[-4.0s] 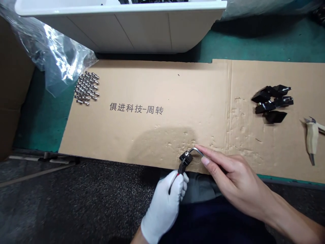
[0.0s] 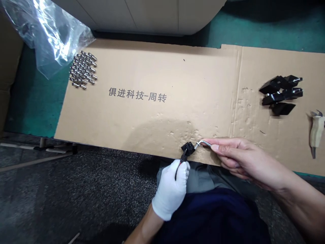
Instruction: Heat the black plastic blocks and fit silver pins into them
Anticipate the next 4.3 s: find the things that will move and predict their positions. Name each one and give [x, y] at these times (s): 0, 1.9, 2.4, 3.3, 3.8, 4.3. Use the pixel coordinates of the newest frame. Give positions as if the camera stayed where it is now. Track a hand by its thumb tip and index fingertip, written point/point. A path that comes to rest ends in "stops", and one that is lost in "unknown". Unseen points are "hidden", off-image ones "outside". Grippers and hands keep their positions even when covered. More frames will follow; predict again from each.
red and black pliers: [181, 162] hidden [83, 66] outside [258, 101] [261, 110]
metal hex key: [209, 144] [84, 66] [172, 85] [225, 108] [300, 150] [307, 147]
black plastic block: [188, 148] hidden outside hidden hidden hidden
black plastic block: [272, 100] [272, 100] [272, 100] [272, 100] [272, 100] [277, 93]
silver pin: [197, 145] [67, 59] hidden hidden hidden hidden
right hand: [213, 146]/[201, 142] [84, 71]/[82, 65] [173, 91]/[167, 85] [227, 118]/[218, 105] [281, 154]/[319, 143] [296, 157]/[320, 145]

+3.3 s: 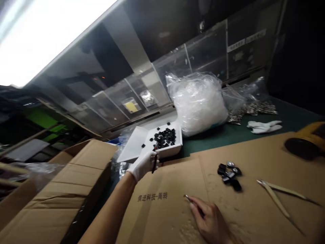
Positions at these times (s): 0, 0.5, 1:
red and black pliers: [154, 161] [216, 187] [222, 193]
metal hex key: [190, 201] [239, 225] [244, 221]
left hand: [159, 156]/[160, 155] [213, 200]/[216, 195] [222, 207]/[224, 202]
right hand: [194, 207]/[186, 200] [241, 234]/[233, 216] [249, 234]/[241, 217]

